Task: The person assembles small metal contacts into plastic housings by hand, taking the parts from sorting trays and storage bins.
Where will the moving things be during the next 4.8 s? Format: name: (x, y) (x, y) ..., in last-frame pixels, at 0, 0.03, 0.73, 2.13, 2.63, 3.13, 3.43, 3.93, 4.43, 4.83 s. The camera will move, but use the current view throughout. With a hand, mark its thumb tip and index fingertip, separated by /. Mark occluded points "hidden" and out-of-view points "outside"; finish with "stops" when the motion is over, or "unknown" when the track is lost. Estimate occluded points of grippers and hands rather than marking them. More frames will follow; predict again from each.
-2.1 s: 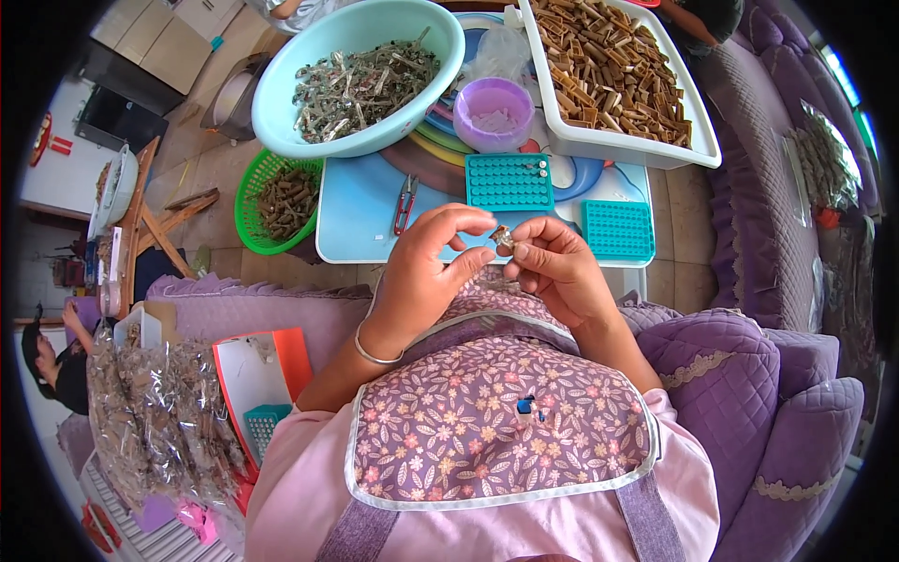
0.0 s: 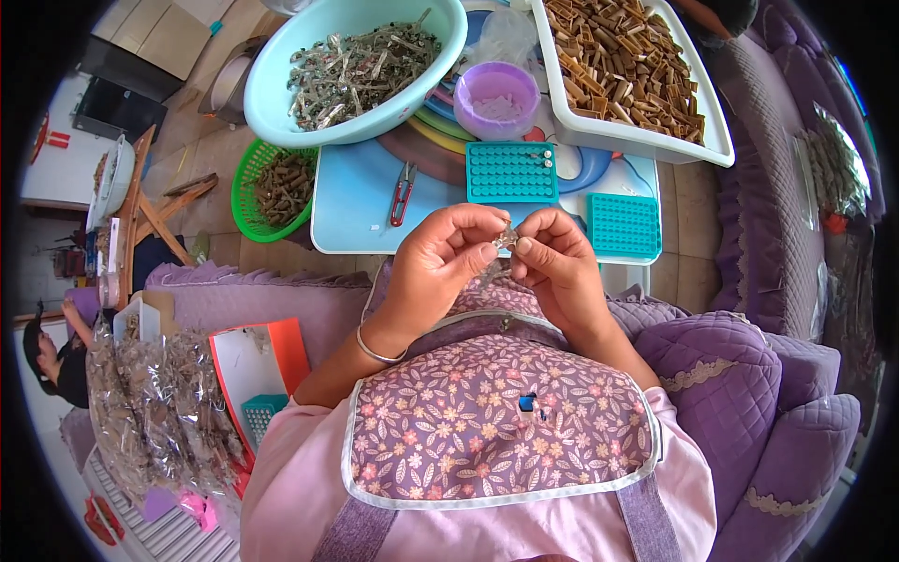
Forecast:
metal contact strip with LED: (506, 239) (506, 239) (511, 240) (507, 262) (508, 261) (510, 262) (514, 268) (557, 204) (530, 232) (547, 218)
metal contact strip with LED: (503, 240) (503, 240) (504, 242) (500, 260) (500, 259) (501, 259) (500, 247) (456, 193) (416, 220) (416, 220)
small red and silver component: hidden hidden (508, 231) (503, 245) (499, 247) (503, 246) (502, 237) hidden hidden hidden
left hand: (494, 250)/(496, 225) (494, 247)/(496, 222) (490, 246)/(490, 228) (489, 269)/(484, 258) (484, 271)/(481, 258) (487, 269)/(485, 258) (486, 258)/(485, 253) (456, 205)/(439, 180) (498, 244)/(505, 237) (497, 232)/(509, 237)
right hand: (525, 240)/(529, 234) (526, 238)/(529, 233) (522, 248)/(534, 237) (518, 269)/(521, 259) (518, 273)/(529, 268) (521, 267)/(540, 266) (518, 275)/(535, 280) (566, 211)/(573, 206) (541, 237)/(548, 216) (521, 252)/(515, 234)

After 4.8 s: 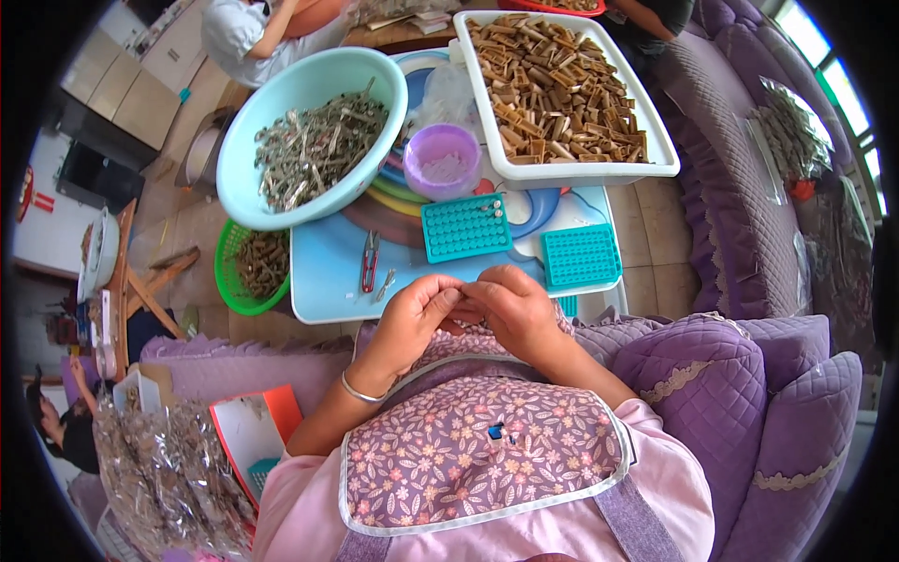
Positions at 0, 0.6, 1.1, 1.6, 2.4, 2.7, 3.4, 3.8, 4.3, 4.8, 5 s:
metal contact strip with LED: (499, 269) (519, 246) (561, 226) (493, 247) (459, 267) (455, 271) (456, 274) (449, 278) (448, 272) (441, 269) (436, 267)
brown plastic housing half: hidden hidden hidden (480, 254) (448, 270) (444, 274) (443, 273) (442, 275) (445, 270) (441, 269) (435, 268)
left hand: (456, 289)/(469, 291) (502, 183)/(495, 173) (508, 107)/(507, 110) (479, 250)/(480, 242) (453, 286)/(447, 258) (450, 287)/(446, 260) (451, 290)/(444, 261) (451, 289)/(447, 263) (436, 270)/(436, 249) (436, 271)/(437, 254) (430, 267)/(432, 254)
right hand: (482, 303)/(472, 288) (530, 252)/(535, 247) (569, 231)/(570, 235) (495, 259)/(502, 257) (467, 278)/(479, 275) (465, 279)/(472, 271) (468, 279)/(477, 276) (461, 291)/(463, 275) (469, 288)/(470, 273) (473, 290)/(461, 279) (462, 297)/(450, 282)

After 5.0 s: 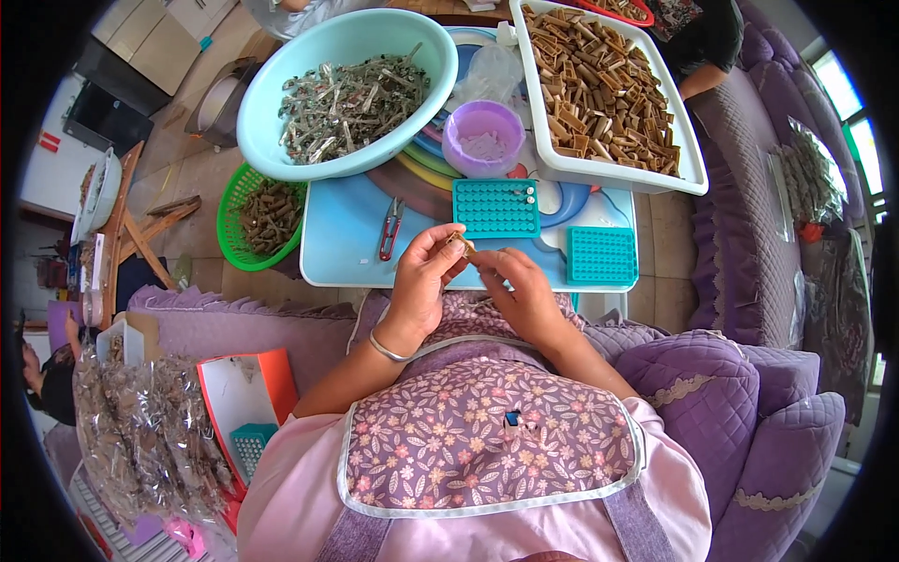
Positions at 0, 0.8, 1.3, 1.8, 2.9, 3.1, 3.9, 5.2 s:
metal contact strip with LED: (462, 244) (477, 246) (473, 252) (476, 261) (476, 264) (476, 266) hidden (477, 264)
brown plastic housing half: (461, 244) (478, 252) (474, 257) (476, 267) (475, 270) (476, 272) (478, 282) (477, 270)
silver button battery: (530, 200) hidden hidden (476, 250) hidden hidden hidden hidden
left hand: (456, 243)/(459, 230) (470, 239)/(476, 228) (464, 244)/(470, 233) (471, 251)/(477, 239) (470, 256)/(476, 246) (472, 257)/(478, 247) (480, 266)/(486, 255) (474, 259)/(481, 249)
right hand: (484, 278)/(476, 261) (534, 204)/(535, 198) (535, 203)/(534, 196) (487, 254)/(492, 246) (496, 243)/(497, 233) (493, 262)/(493, 249) (490, 268)/(488, 263) (533, 194)/(534, 190)

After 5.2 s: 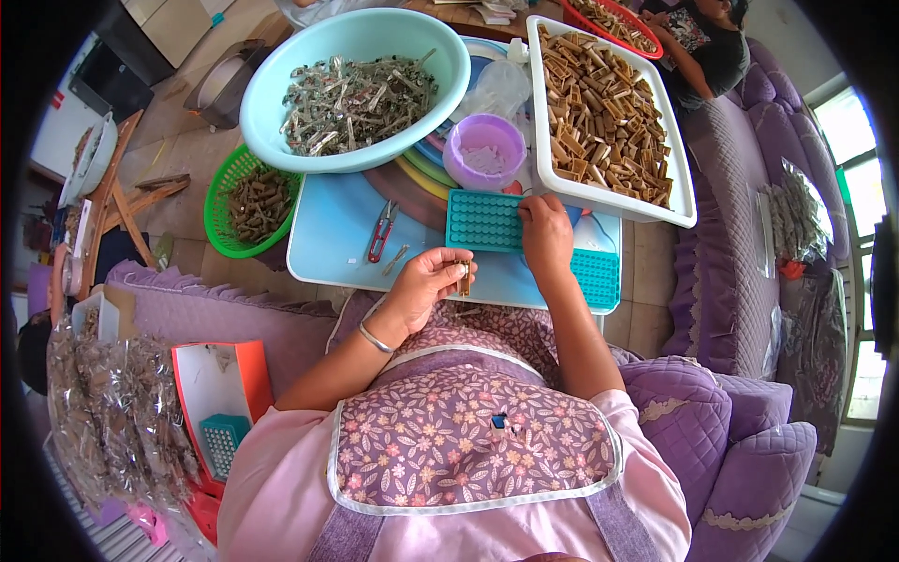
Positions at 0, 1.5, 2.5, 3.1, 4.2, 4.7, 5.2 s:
metal contact strip with LED: (464, 274) (458, 239) hidden hidden hidden hidden hidden
brown plastic housing half: (464, 280) (460, 245) (452, 247) (466, 265) (424, 250) (432, 255) (435, 249)
brown plastic housing half: hidden hidden (464, 245) (467, 262) (423, 247) (432, 254) (434, 246)
left hand: (461, 268)/(469, 259) (451, 231)/(456, 218) (468, 259)/(461, 232) (473, 275)/(469, 243) (408, 237)/(419, 222) (420, 243)/(431, 230) (420, 235)/(433, 221)
right hand: (524, 211)/(526, 206) (591, 137)/(596, 134) (465, 272)/(478, 252) (461, 281)/(473, 259) (482, 154)/(477, 151) (477, 148)/(476, 150) (486, 141)/(480, 136)

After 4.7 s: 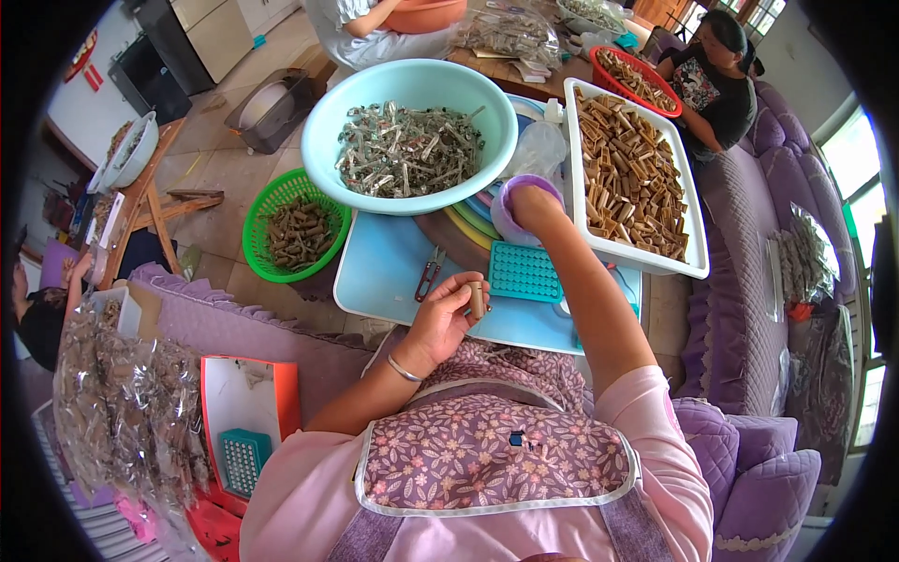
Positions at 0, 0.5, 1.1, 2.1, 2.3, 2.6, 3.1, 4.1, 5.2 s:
brown plastic housing half: (476, 299) (480, 294) (500, 296) (498, 305) (500, 305) (502, 305) (503, 311) (499, 318) hidden
brown plastic housing half: (476, 298) (480, 291) (500, 293) (498, 304) (500, 303) (502, 304) (503, 309) (499, 317) hidden
left hand: (467, 288)/(477, 276) (469, 280)/(480, 268) (485, 281)/(498, 269) (488, 293)/(496, 281) (492, 294)/(497, 282) (495, 299)/(500, 284) (501, 304)/(504, 288) (492, 306)/(498, 295) (253, 217)/(244, 210)
right hand: (517, 203)/(515, 205) (529, 198)/(524, 193) (521, 283)/(527, 282) (514, 296)/(515, 291) (512, 297)/(515, 292) (515, 299)/(518, 295) (517, 303)/(522, 295) (515, 309)/(517, 303) (610, 162)/(606, 160)

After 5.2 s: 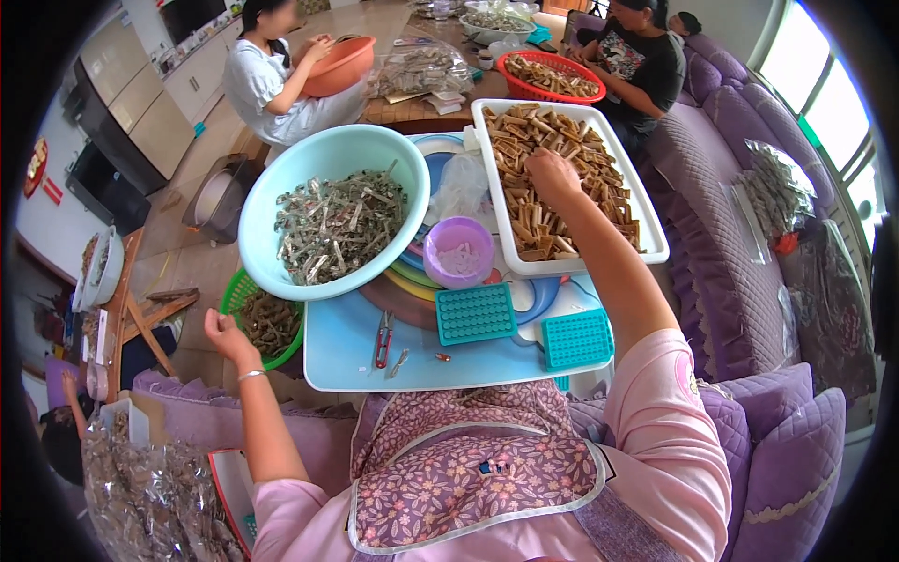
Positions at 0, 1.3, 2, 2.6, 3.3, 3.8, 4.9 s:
metal contact strip with LED: (398, 364) hidden (460, 325) (482, 330) (456, 360) (454, 363) (449, 372)
brown plastic housing half: hidden (448, 356) (456, 363) (442, 357) (445, 373) (442, 377) (447, 384)
left hand: (222, 314)/(212, 309) (430, 370)/(428, 352) (449, 346)/(449, 345) (442, 359)/(434, 337) (450, 381)/(454, 362) (450, 389)/(451, 367) (446, 384)/(451, 372)
right hand: (539, 171)/(534, 169) (456, 361)/(458, 353) (461, 354)/(466, 345) (479, 349)/(472, 344) (460, 381)/(462, 365) (455, 385)/(464, 377) (457, 384)/(460, 375)

